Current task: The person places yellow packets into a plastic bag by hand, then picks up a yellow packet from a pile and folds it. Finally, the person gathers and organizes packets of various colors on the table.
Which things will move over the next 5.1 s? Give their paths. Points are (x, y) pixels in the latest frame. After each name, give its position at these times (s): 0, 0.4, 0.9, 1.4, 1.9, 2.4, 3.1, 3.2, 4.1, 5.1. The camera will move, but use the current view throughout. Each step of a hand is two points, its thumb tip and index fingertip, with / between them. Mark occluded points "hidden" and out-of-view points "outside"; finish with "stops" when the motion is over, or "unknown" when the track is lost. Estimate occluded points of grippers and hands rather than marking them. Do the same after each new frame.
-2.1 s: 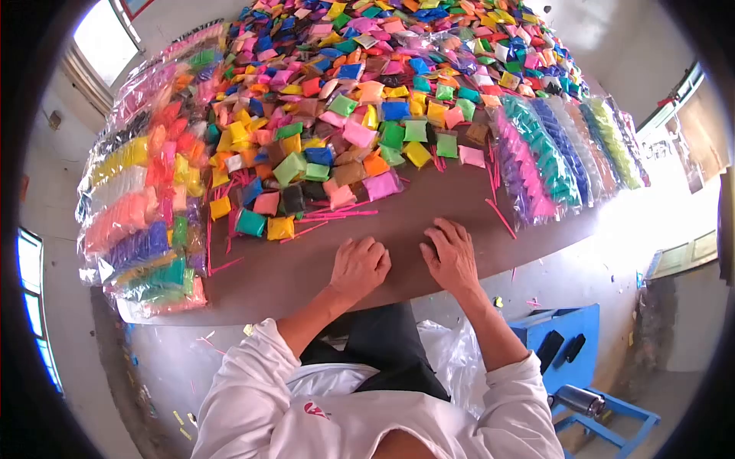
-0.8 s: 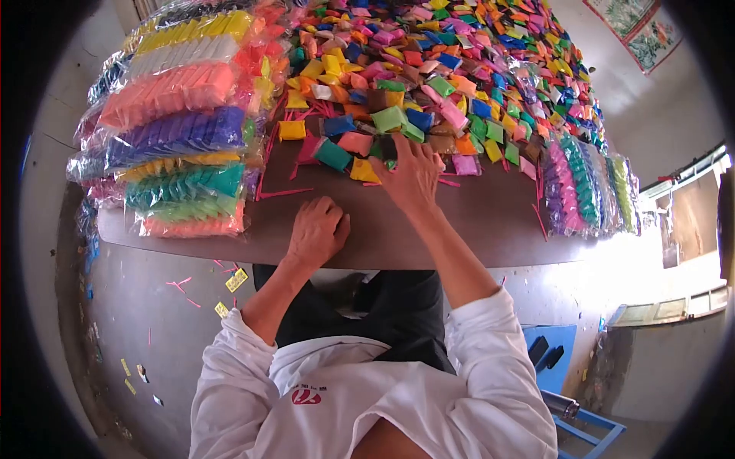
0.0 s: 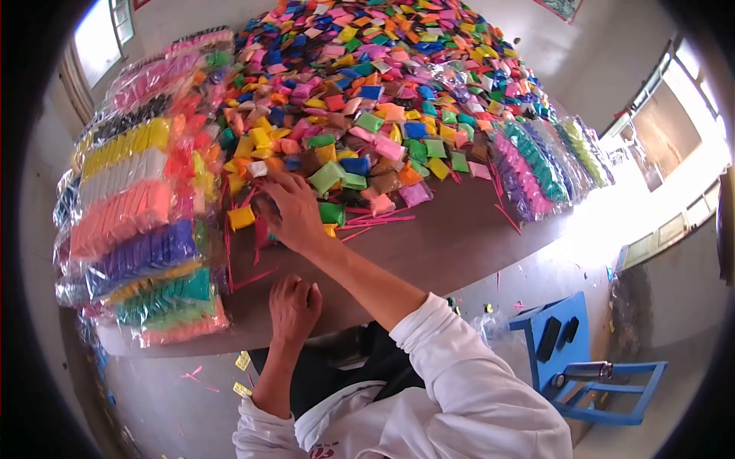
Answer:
right hand: (267, 202)/(267, 186) (344, 226)/(347, 225) (333, 236)/(342, 240) (333, 234)/(344, 241) (333, 233)/(343, 239) (334, 233)/(344, 239) (330, 235)/(338, 226) (328, 238)/(336, 226) (325, 251)/(334, 250) (329, 246)/(337, 248)

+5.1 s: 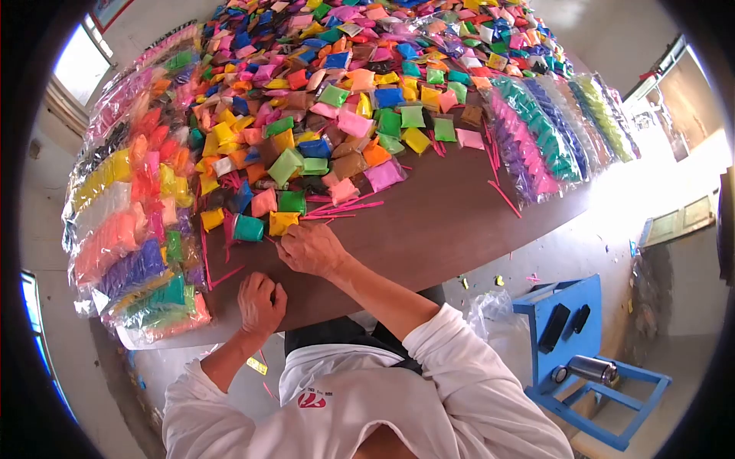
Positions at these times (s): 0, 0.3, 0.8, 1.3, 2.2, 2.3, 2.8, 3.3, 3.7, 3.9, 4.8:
yellow packet: (283, 223) (283, 223) (283, 223) (283, 223) (283, 223) (283, 223) (283, 223) (283, 223) (285, 222) (287, 214) (335, 235)
left hand: (278, 288)/(272, 290) (284, 294)/(278, 295) (286, 299)/(278, 301) (284, 299)/(277, 300) (330, 283)/(323, 281) (330, 284)/(322, 280) (326, 282)/(320, 285) (325, 281)/(318, 286) (326, 283)/(316, 288) (327, 285)/(318, 289) (315, 271)/(312, 280)
right hand: (282, 246)/(291, 247) (280, 249)/(290, 251) (284, 252)/(296, 256) (282, 253)/(295, 257) (287, 228)/(303, 238) (284, 231)/(299, 238) (293, 188)/(297, 194) (282, 224)/(287, 210) (279, 233)/(287, 218) (286, 229)/(294, 216) (330, 238)/(327, 224)

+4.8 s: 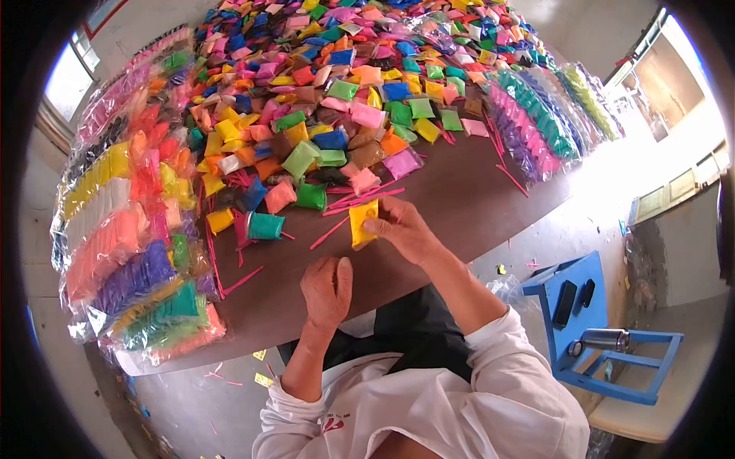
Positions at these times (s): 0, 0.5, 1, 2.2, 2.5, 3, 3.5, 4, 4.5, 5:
yellow packet: (364, 223) (346, 247) (341, 242) (330, 246) (334, 248) stops
left hand: (349, 261)/(343, 272) (347, 259)/(342, 264) (330, 255)/(337, 259) (327, 253)/(336, 255) (333, 255)/(336, 256) (335, 254)/(339, 259) (351, 260)/(344, 260) (352, 261)/(344, 260) (349, 262)/(342, 261) (336, 259)/(340, 258)
right hand: (365, 223)/(358, 210) (354, 244)/(344, 238) (345, 252)/(347, 260) (351, 260)/(343, 261) (351, 232)/(343, 226) (344, 234)/(332, 224) (349, 242)/(332, 229) (356, 243)/(338, 230) (351, 244)/(341, 233) (352, 237)/(340, 234)

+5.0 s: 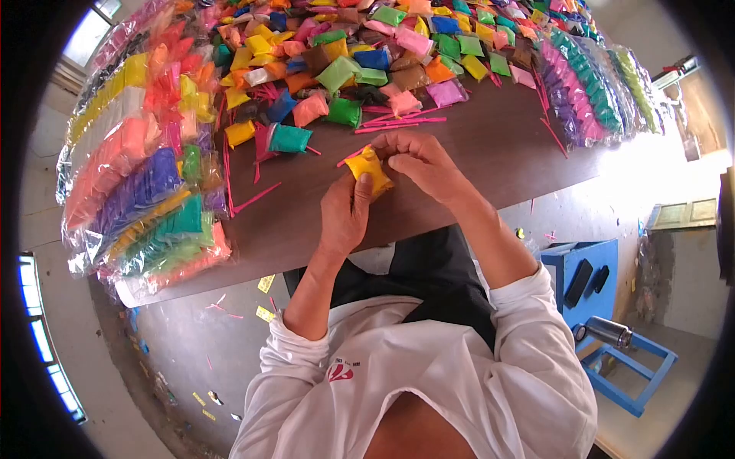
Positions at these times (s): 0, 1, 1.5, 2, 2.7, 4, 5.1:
yellow packet: (369, 171) (363, 180) (362, 179) (356, 180) (351, 174) (356, 177) (360, 178)
left hand: (367, 177)/(369, 178) (363, 178)/(374, 177) (360, 176)/(374, 177) (349, 176)/(369, 185) (348, 174)/(367, 181) (357, 177)/(367, 183) (369, 182)/(369, 183)
right hand: (388, 154)/(375, 150) (388, 161)/(371, 157) (389, 161)/(372, 153) (431, 143)/(415, 145) (374, 190)/(377, 186) (385, 158)/(378, 168) (376, 175)/(383, 164)

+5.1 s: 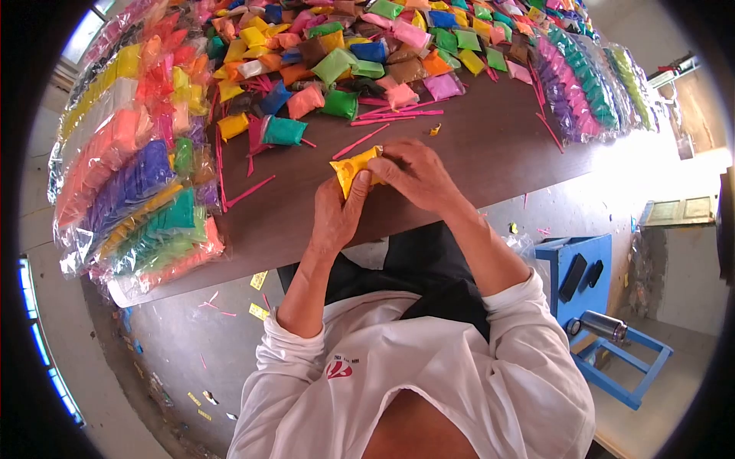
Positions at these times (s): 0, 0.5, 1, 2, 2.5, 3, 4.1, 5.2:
right hand: (374, 166)/(381, 157) (377, 164)/(379, 170) (387, 152)/(375, 155) (382, 156)/(376, 154) (384, 152)/(377, 157) (380, 159)/(375, 157) (382, 156)/(380, 147) (385, 162)/(380, 159)

